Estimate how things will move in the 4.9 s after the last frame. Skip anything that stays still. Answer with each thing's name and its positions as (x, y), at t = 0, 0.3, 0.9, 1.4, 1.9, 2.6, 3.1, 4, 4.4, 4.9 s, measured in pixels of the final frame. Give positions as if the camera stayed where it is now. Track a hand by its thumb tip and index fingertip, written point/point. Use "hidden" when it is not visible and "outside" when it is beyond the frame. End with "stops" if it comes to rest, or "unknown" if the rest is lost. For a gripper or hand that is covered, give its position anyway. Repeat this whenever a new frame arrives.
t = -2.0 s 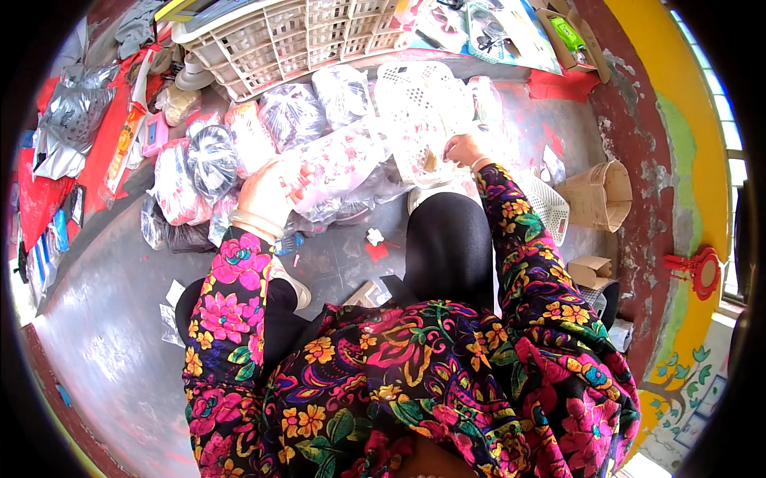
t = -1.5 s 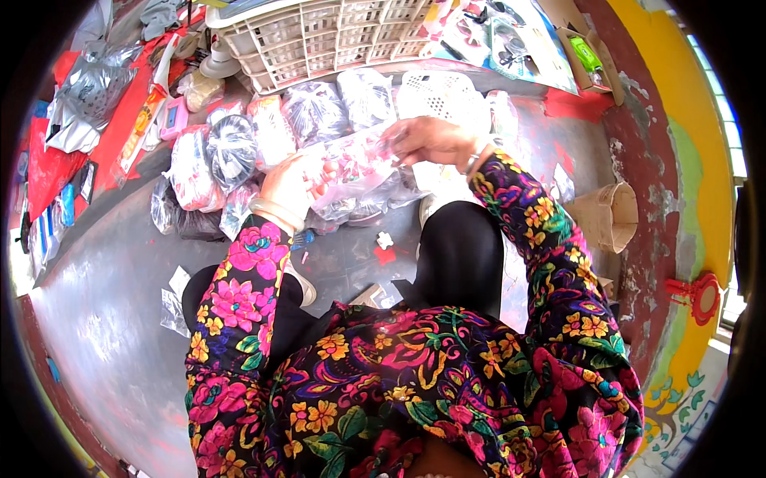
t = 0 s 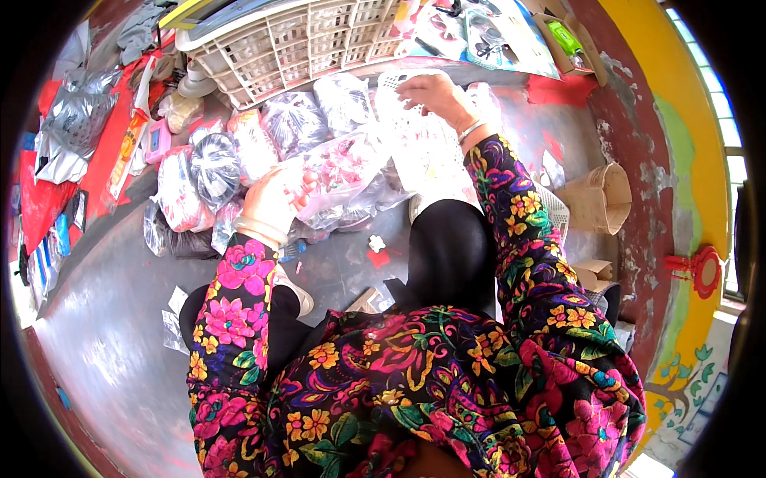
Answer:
clear plastic bag of colorful trinkets: (335, 177) (347, 169) (347, 168) (340, 171) (336, 186) (337, 189) (349, 170) (345, 170) (345, 167) (332, 183)
small yellow trinket: (440, 169) (440, 169) (440, 169) (440, 169) (440, 169) (440, 169) (440, 169) (441, 166) (406, 122) hidden
small pale trinket: hidden hidden (430, 136) (451, 111) hidden hidden hidden hidden hidden hidden
right hand: (408, 92)/(400, 92) (449, 144)/(449, 143) (428, 132)/(438, 135) (448, 119)/(449, 112) (341, 165)/(336, 168) (343, 175)/(336, 171) (453, 147)/(452, 139) (448, 168)/(444, 163) (421, 126)/(415, 117) (346, 182)/(346, 184)

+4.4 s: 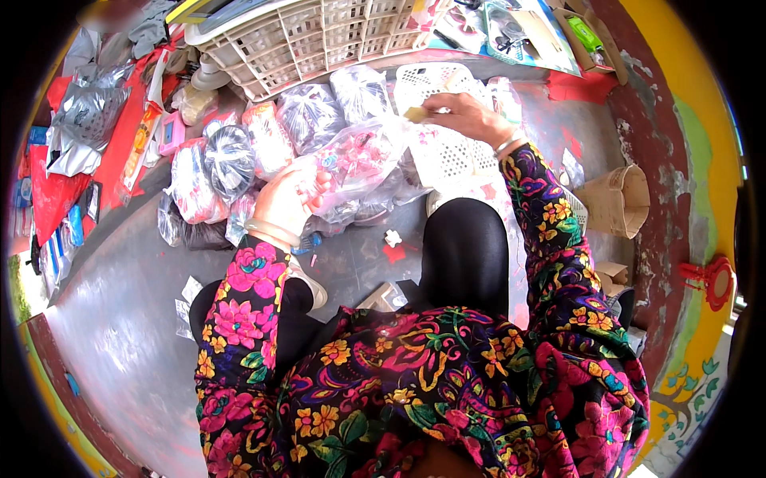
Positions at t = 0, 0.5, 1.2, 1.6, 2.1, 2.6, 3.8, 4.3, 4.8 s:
clear plastic bag of colorful trinkets: (353, 163) (339, 179) (346, 168) (355, 166) stops
small clear packet of metal clips: hidden hidden hidden hidden hidden hidden (455, 130) (482, 137) (499, 144)
right hand: (432, 119)/(426, 110) (355, 177)/(355, 178) (408, 83)/(402, 82) (451, 133)/(457, 120) (446, 138)/(459, 121) (446, 143)/(459, 132) (474, 129)/(471, 129) (501, 153)/(496, 147) (515, 163)/(508, 152)

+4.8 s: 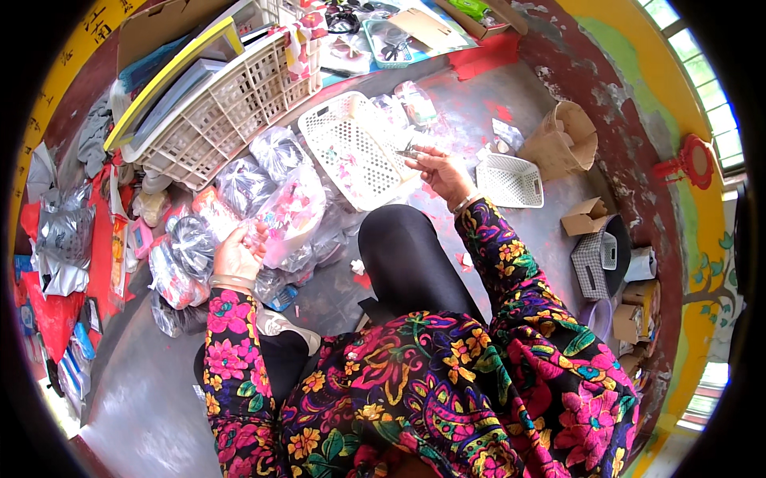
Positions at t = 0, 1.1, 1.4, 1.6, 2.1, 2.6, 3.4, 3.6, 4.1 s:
clear plastic bag of colorful trinkets: (288, 215) (279, 212) (278, 207) (273, 206) (273, 205) (273, 206) (273, 205) (269, 212) (273, 221)
small clear packet of metal clips: (402, 146) (500, 209) (479, 265) (491, 286) (499, 303) (485, 297) hidden hidden hidden
left hand: (244, 225)/(253, 222) (226, 214)/(232, 207) (222, 210)/(229, 203) (215, 203)/(223, 196) (224, 196)/(232, 189) (230, 195)/(237, 189) (224, 197)/(232, 191) (220, 212)/(228, 206) (223, 236)/(231, 231)
right hand: (422, 156)/(415, 149) (503, 223)/(503, 219) (482, 274)/(482, 272) (493, 294)/(493, 291) (500, 310)/(500, 307) (486, 306)/(486, 305) (521, 279)/(518, 279) (498, 222)/(491, 219) (410, 182)/(405, 180)

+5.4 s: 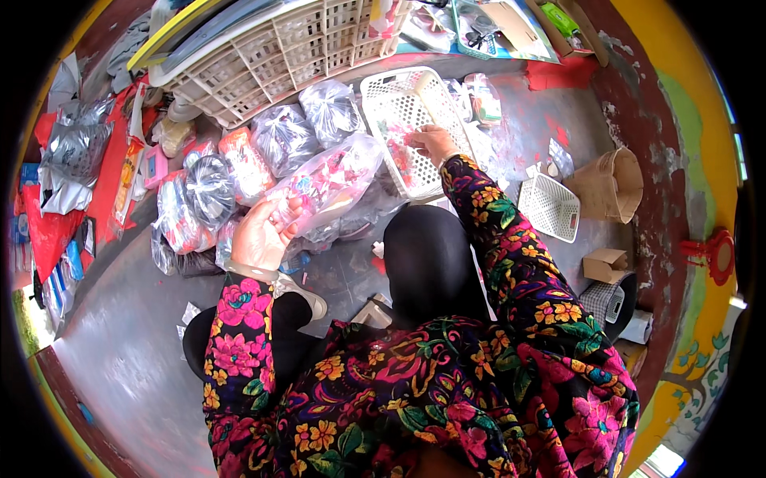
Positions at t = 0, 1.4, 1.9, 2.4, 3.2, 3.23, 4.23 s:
clear plastic bag of colorful trinkets: (327, 185) (314, 208) (322, 188) (319, 190) (313, 196) stops
right hand: (411, 134)/(413, 135) (320, 200)/(325, 195) (415, 146)/(417, 143) (411, 164)/(415, 166) (344, 159)/(341, 154) (339, 160)/(336, 156) (330, 170)/(320, 163)

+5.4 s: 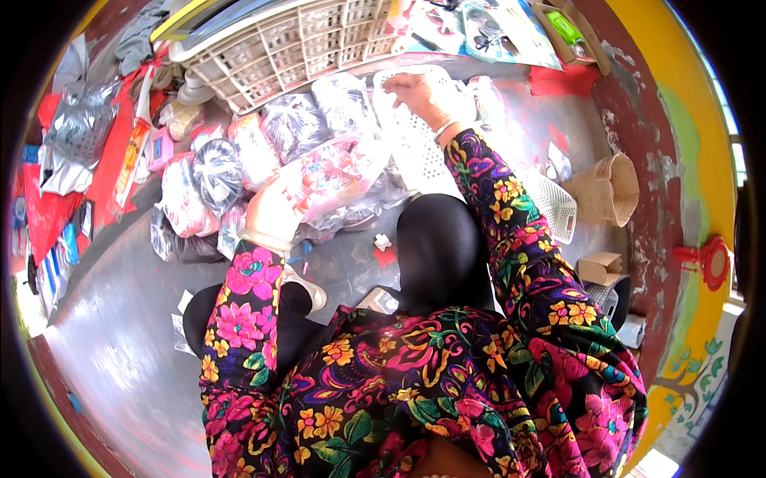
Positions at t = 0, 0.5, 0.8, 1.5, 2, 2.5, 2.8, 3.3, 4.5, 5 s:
white perforated plastic basket: (419, 131) (419, 131) (419, 131) (419, 131) (419, 131) (419, 131) (419, 131) (419, 131) (428, 126) (543, 149)
right hand: (390, 96)/(381, 92) (403, 152)/(419, 144) (423, 139)/(424, 140) (339, 153)/(334, 152) (418, 116)/(420, 108) (422, 121)/(421, 119) (436, 131)/(432, 127) (428, 139)/(419, 128) (470, 181)/(466, 182) (522, 200)/(520, 196)

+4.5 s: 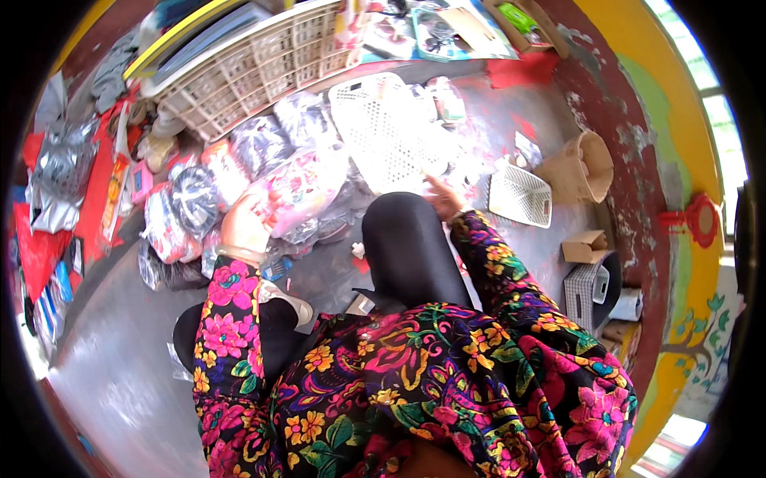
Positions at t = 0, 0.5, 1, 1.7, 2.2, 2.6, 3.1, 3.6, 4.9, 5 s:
clear plastic bag of colorful trinkets: (299, 190) (302, 187) (303, 186) (305, 189) (294, 191) (291, 251) (298, 322) (305, 286) (303, 279) (305, 277)
white perforated plastic basket: (388, 131) (509, 139) (539, 195) (532, 197) stops
left hand: (258, 192)/(266, 182) (254, 187)/(261, 177) (252, 191)/(259, 180) (259, 192)/(267, 182) (237, 191)/(249, 183) (222, 282)/(234, 266) (233, 355)/(248, 337) (244, 306)/(258, 288) (325, 284)/(330, 276) (324, 286)/(329, 280)
right hand: (435, 179)/(433, 181) (492, 191)/(490, 187) (520, 206)/(510, 205) (325, 157)/(341, 157) (329, 150)/(334, 152) (378, 177)/(385, 193) (392, 257)/(386, 262) (385, 251)/(387, 257) (339, 304)/(323, 273) (335, 301)/(327, 277)

